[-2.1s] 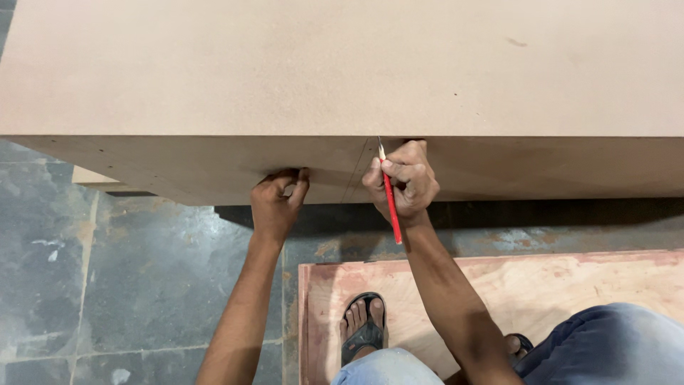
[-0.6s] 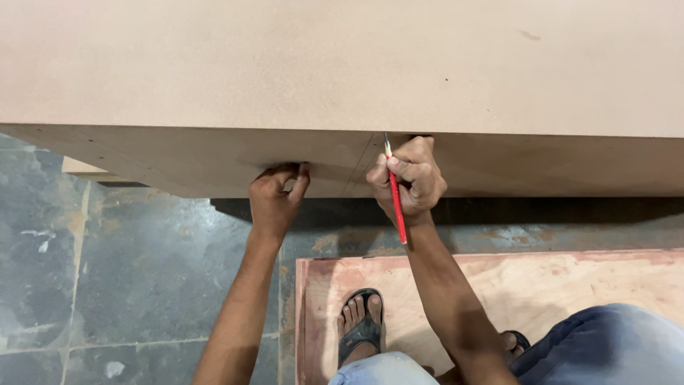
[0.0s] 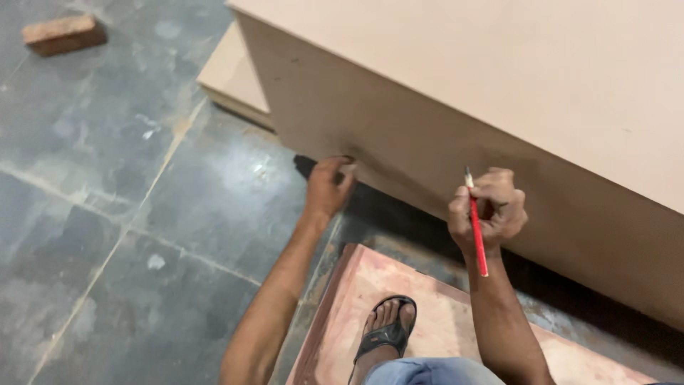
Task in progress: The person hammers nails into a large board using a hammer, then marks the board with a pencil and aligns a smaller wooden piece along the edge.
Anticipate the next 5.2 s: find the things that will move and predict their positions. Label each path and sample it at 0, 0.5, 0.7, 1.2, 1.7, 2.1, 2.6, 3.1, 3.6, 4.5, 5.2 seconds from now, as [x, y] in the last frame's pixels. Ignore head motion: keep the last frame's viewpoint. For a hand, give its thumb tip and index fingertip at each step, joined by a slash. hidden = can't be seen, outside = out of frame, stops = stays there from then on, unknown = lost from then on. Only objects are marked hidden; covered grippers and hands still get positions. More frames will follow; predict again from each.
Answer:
red carpenter's pencil: [477, 225] [340, 131] [323, 102] [316, 97] [317, 96] [318, 98] [319, 99] [318, 98] [318, 99] [345, 54] [337, 57]
left hand: [350, 170]/[347, 162] [262, 109]/[253, 96] [233, 34]/[260, 27] [233, 32]/[269, 40] [236, 31]/[270, 39] [236, 33]/[273, 39] [237, 35]/[275, 41] [237, 34]/[274, 40] [240, 36]/[272, 39] [214, 24]/[269, 39] [213, 24]/[267, 40]
right hand: [465, 185]/[479, 188] [331, 99]/[335, 99] [317, 68]/[317, 70] [299, 71]/[313, 70] [294, 78]/[316, 71] [294, 82]/[317, 72] [295, 79]/[315, 72] [293, 80]/[317, 73] [298, 77]/[315, 74] [321, 40]/[315, 32] [316, 44]/[308, 32]

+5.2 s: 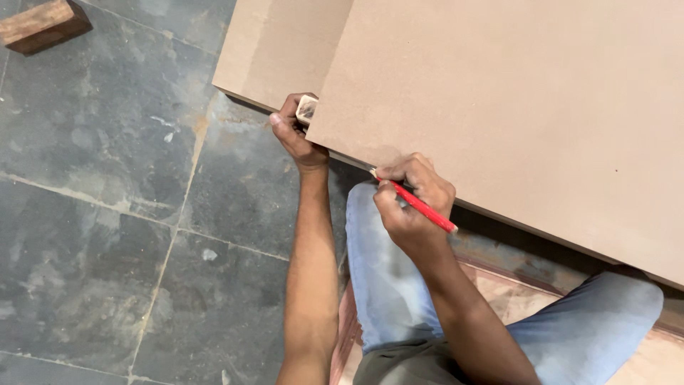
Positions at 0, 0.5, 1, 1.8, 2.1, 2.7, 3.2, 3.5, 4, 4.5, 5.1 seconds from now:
red carpenter's pencil: [415, 201] [414, 198] [412, 194] [421, 202] [557, 272] [624, 280] [624, 279] [620, 279] [623, 280] stops
left hand: [272, 115]/[316, 106] [273, 117]/[317, 108] [274, 116]/[318, 108] [258, 112]/[281, 88] [220, 112]/[238, 90] [548, 232]/[560, 222] [543, 233]/[558, 224] [541, 234]/[558, 224] [541, 234]/[556, 224] stops
right hand: [392, 179]/[387, 174] [392, 176]/[389, 172] [393, 175]/[391, 169] [399, 185]/[396, 176] [534, 259]/[535, 250] [606, 267]/[605, 257] [597, 262]/[603, 253] stops

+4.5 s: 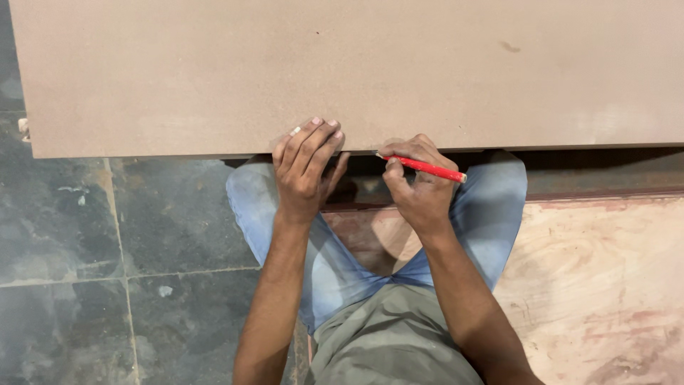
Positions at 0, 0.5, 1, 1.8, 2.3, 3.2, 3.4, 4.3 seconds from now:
red carpenter's pencil: [421, 166] [422, 163] [422, 164] [659, 150] [644, 143] [644, 151] [647, 151] [649, 154]
left hand: [347, 151]/[340, 136] [347, 150]/[340, 137] [345, 150]/[339, 135] [529, 149]/[542, 124] [564, 143]/[568, 135] [561, 143]/[569, 133] [555, 143]/[569, 134] [544, 145]/[568, 133]
right hand: [395, 161]/[387, 150] [395, 157]/[387, 146] [395, 159]/[385, 150] [625, 145]/[622, 137] [620, 137]/[616, 130] [622, 148]/[617, 141] [624, 148]/[620, 140] [627, 148]/[626, 138]

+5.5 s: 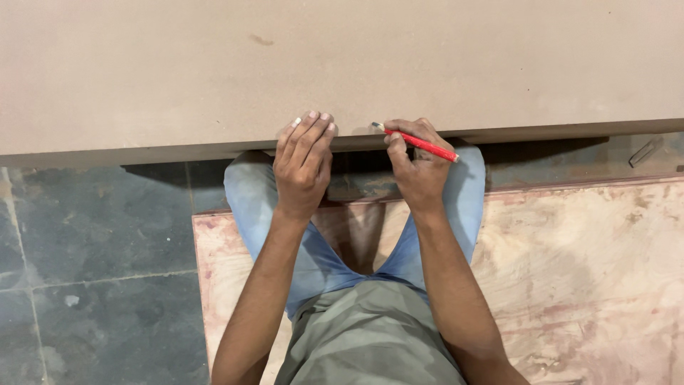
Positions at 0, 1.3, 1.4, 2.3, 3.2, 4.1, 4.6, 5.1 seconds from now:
red carpenter's pencil: [416, 141] [651, 122] [647, 120] [651, 129] [651, 127] [657, 126] outside outside
left hand: [323, 138]/[333, 126] [585, 127]/[588, 91] [580, 123]/[587, 89] [567, 129]/[584, 121] [560, 128]/[582, 118] [563, 125]/[583, 116] [597, 123]/[616, 102] outside
right hand: [396, 136]/[390, 126] [623, 119]/[621, 113] [621, 119]/[620, 112] [626, 125]/[622, 120] [627, 123]/[627, 115] [631, 122]/[628, 116] [667, 117]/[665, 111] outside

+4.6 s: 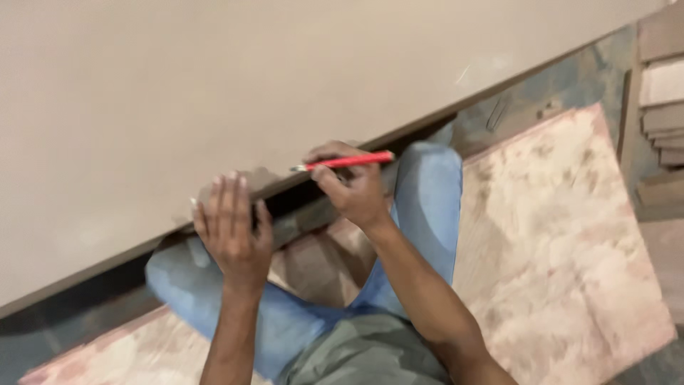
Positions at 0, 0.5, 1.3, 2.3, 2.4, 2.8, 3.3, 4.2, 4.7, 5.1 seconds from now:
red carpenter's pencil: [344, 161] [537, 75] [536, 77] [538, 81] [539, 81] [539, 80] [530, 83] [622, 168] [679, 253] [641, 223]
left hand: [260, 193]/[252, 173] [456, 108]/[459, 94] [452, 107]/[461, 95] [452, 109]/[459, 98] [452, 109]/[459, 98] [452, 109]/[458, 99] [438, 113]/[449, 104] [438, 109]/[439, 99] [528, 163]/[536, 151] [554, 187]/[554, 178]
right hand: [322, 163]/[315, 158] [514, 78]/[508, 73] [513, 84]/[508, 81] [514, 86]/[508, 81] [515, 86]/[508, 83] [511, 85]/[507, 80] [507, 85]/[505, 79] [617, 149]/[616, 132] [680, 240]/[673, 229] [642, 215]/[638, 212]

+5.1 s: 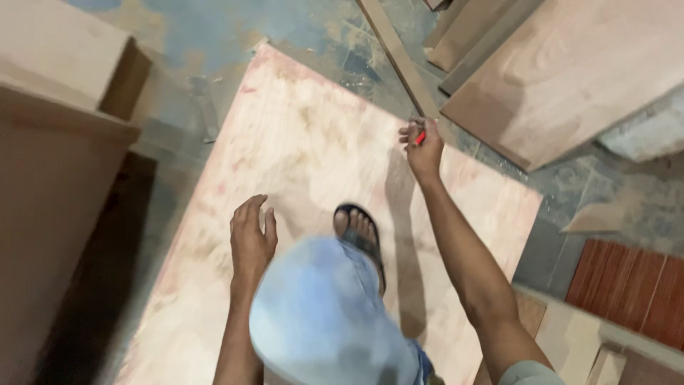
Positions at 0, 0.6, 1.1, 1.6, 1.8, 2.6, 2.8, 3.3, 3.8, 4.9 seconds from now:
red carpenter's pencil: [420, 135] [438, 107] [430, 105] [415, 103] [426, 130] outside outside outside hidden outside
long narrow MDF strip: [393, 51] [383, 29] outside outside [389, 117] outside outside outside outside outside
left hand: [272, 211]/[265, 196] [317, 151]/[298, 128] [311, 149]/[291, 124] [221, 181]/[213, 161] [35, 346]/[5, 328] outside outside outside unknown
right hand: [414, 126]/[410, 122] [419, 116]/[430, 109] [410, 19]/[401, 40] [382, 109]/[407, 95] [364, 132]/[398, 98] outside outside outside unknown

